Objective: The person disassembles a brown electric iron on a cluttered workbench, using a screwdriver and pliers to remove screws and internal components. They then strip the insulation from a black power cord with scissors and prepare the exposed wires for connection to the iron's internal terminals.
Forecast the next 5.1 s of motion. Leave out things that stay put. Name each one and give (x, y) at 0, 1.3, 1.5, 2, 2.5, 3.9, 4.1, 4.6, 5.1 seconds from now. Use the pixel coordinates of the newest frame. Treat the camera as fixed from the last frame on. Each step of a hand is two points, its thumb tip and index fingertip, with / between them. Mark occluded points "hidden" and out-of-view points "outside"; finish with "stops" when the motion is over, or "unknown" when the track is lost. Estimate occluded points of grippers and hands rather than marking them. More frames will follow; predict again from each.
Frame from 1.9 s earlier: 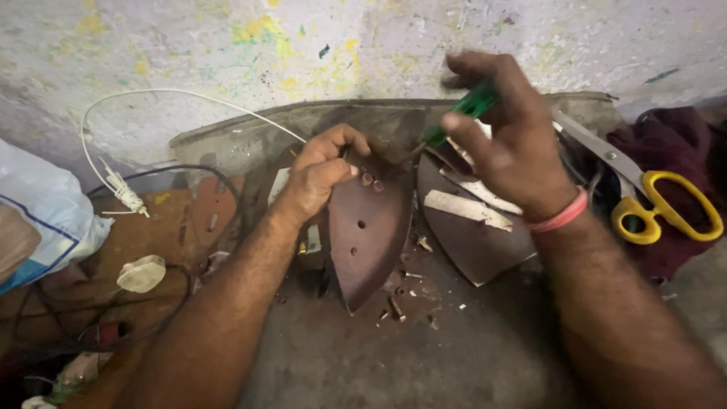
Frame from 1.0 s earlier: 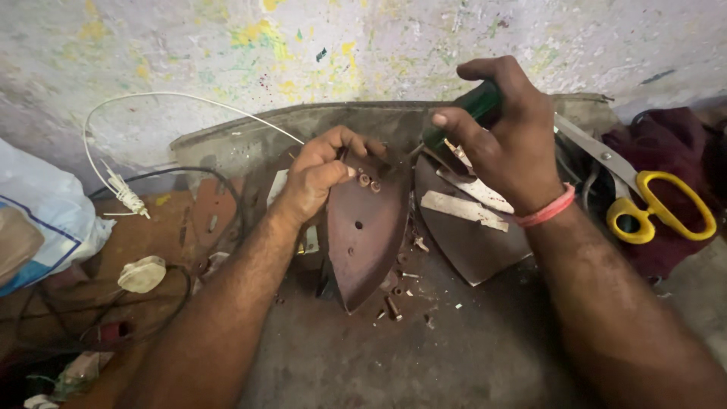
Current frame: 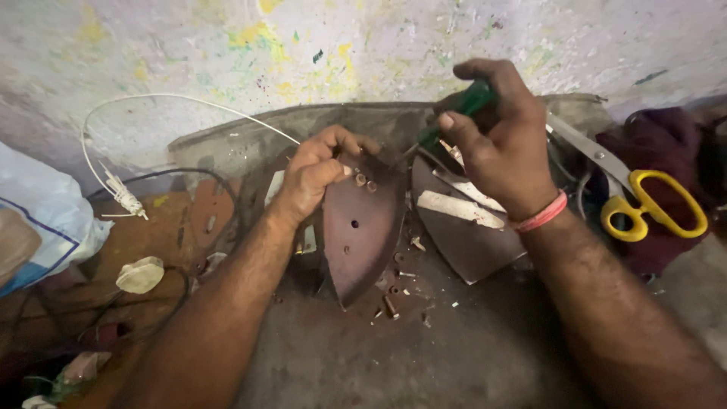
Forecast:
brown electric iron body with black handle: (361, 225) (363, 220) (363, 221) (364, 220) (366, 220) (412, 185) (413, 189) (412, 182) (356, 148)
green-handled screwdriver: (436, 132) (413, 148) (413, 148) (417, 149) (427, 153) (539, 185) stops
left hand: (342, 170)/(354, 153) (344, 170)/(368, 142) (346, 171)/(370, 144) (344, 169)/(368, 143) (351, 167)/(370, 142) (343, 141)/(343, 121) (379, 183)/(356, 157) (384, 174)/(383, 167) (324, 146)/(352, 141)
right hand: (447, 120)/(462, 77) (434, 148)/(445, 116) (432, 172)/(439, 123) (419, 155)/(464, 136) (438, 161)/(474, 140) (445, 128)/(429, 125) (450, 130)/(434, 128) (448, 128)/(435, 125) (542, 135)/(534, 132)

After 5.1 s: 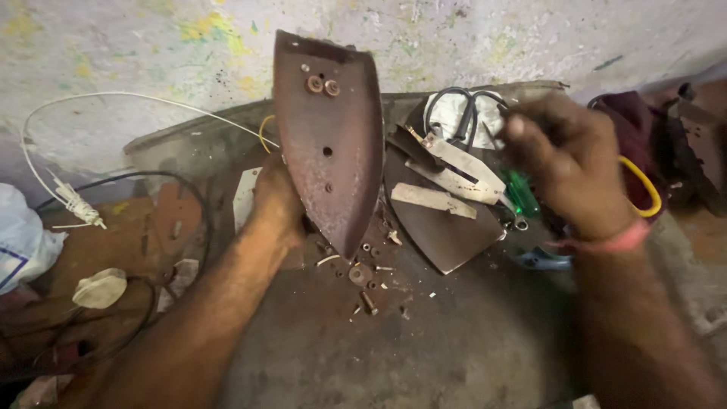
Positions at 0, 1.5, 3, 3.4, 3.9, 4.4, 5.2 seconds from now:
blue-handled long-nose pliers: hidden hidden (412, 163) (403, 172) (394, 177) (391, 180) (394, 200)
yellow-handled scissors: (634, 182) (654, 171) (630, 174) stops
maroon cloth: (628, 142) (601, 143) (601, 183) stops
left hand: (296, 146)/(325, 141) (293, 144)/(313, 140) (293, 124)/(316, 131) (293, 125)/(313, 132) (291, 122)/(314, 131) (291, 123)/(315, 130) (304, 131)/(308, 127)
right hand: (509, 132)/(502, 129) (565, 177)/(599, 166) (456, 183)/(440, 163) (437, 189)/(428, 166) (427, 194)/(421, 169) (421, 202)/(415, 174) (415, 230)/(418, 209)

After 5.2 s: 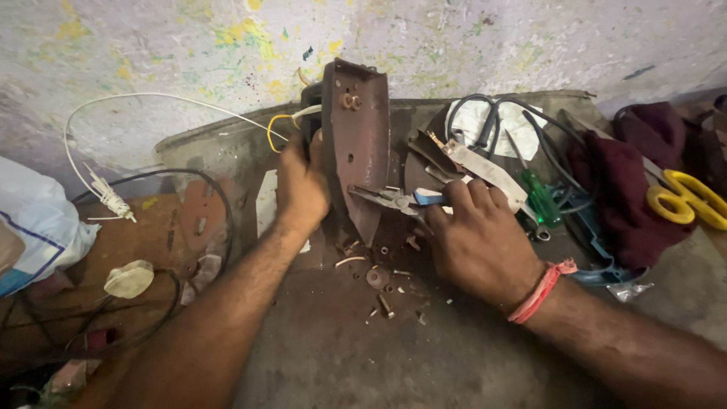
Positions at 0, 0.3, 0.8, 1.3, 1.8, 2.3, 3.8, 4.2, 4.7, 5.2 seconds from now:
blue-handled long-nose pliers: (411, 202) (420, 213) (425, 190) (422, 190) (420, 192) (421, 193) (418, 198) (419, 200) (422, 207) (416, 200)
left hand: (322, 131)/(325, 128) (328, 134)/(327, 131) (325, 134)/(330, 134) (330, 134)/(340, 135) (331, 135)/(340, 137) (330, 135)/(338, 136) (330, 136)/(338, 141) (333, 136)/(336, 137) stops
right hand: (432, 234)/(435, 212) (433, 238)/(439, 228) (450, 219)/(452, 194) (453, 208)/(454, 179) (456, 215)/(456, 188) (456, 218)/(457, 191) (450, 218)/(441, 175) (441, 223)/(441, 186) (440, 231)/(437, 208) (428, 223)/(438, 181)

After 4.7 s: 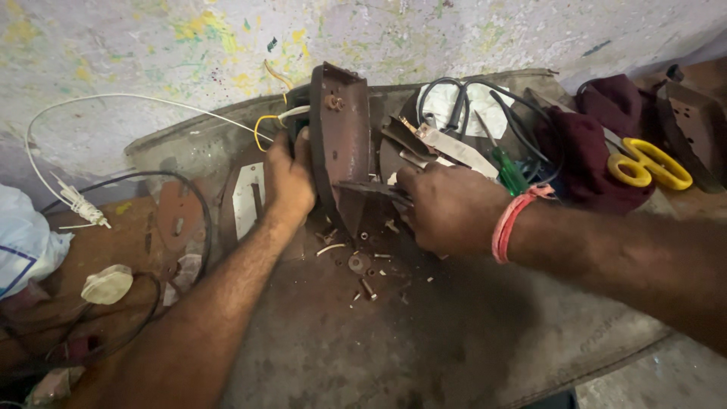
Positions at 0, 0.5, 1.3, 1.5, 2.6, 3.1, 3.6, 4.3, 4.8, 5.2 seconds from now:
blue-handled long-nose pliers: (398, 194) (391, 188) (393, 170) (391, 174) (392, 177) (394, 181) (395, 183) (398, 186) (400, 166) (394, 169)
right hand: (415, 216)/(412, 195) (403, 210)/(410, 168) (423, 192)/(417, 162) (424, 197)/(417, 166) (423, 201)/(418, 170) (423, 186)/(411, 145) (419, 191)/(410, 157) (396, 203)/(418, 214) (428, 184)/(432, 153) (425, 191)/(426, 159)

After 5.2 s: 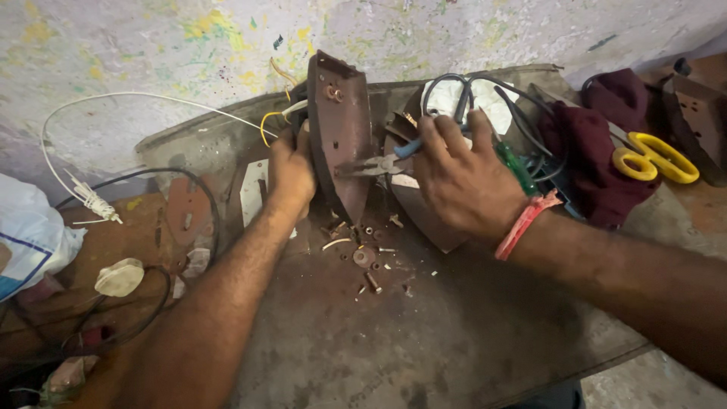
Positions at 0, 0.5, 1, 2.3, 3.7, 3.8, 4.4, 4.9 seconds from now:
blue-handled long-nose pliers: (398, 161) (396, 171) (395, 172) (396, 176) (398, 188) (395, 182) (402, 163) (397, 165)
right hand: (428, 184)/(429, 151) (423, 192)/(428, 164) (424, 194)/(431, 167) (417, 189)/(411, 141) (421, 209)/(422, 190) (412, 204)/(420, 172) (433, 183)/(427, 150) (425, 186)/(422, 155)

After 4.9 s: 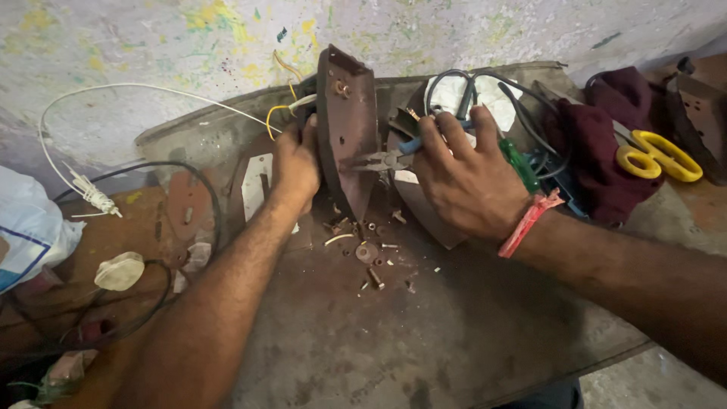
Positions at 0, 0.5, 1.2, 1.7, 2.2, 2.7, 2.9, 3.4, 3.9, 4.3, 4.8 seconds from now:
brown electric iron body with black handle: (344, 135) (345, 135) (346, 137) (346, 137) (348, 137) (334, 129) (348, 139) (381, 146) (382, 142) (387, 153) (355, 185)
blue-handled long-nose pliers: (403, 158) (401, 161) (401, 168) (399, 169) (403, 169) (515, 137) (623, 103) (603, 118) stops
left hand: (312, 119)/(324, 127) (313, 116)/(325, 121) (315, 116)/(326, 122) (314, 118)/(326, 122) (315, 115)/(327, 120) (299, 110)/(320, 118) (315, 111)/(327, 119) (352, 139)/(344, 131) (349, 120)/(345, 139) (351, 124)/(348, 142) (348, 151)/(333, 133)
right hand: (430, 180)/(427, 149) (427, 182)/(425, 151) (428, 174)/(424, 141) (427, 178)/(420, 143) (426, 181)/(421, 146) (500, 165)/(516, 119) (603, 127)/(639, 86) (444, 133)/(425, 88) (426, 124)/(391, 86) (420, 123)/(406, 88) (429, 123)/(437, 115)

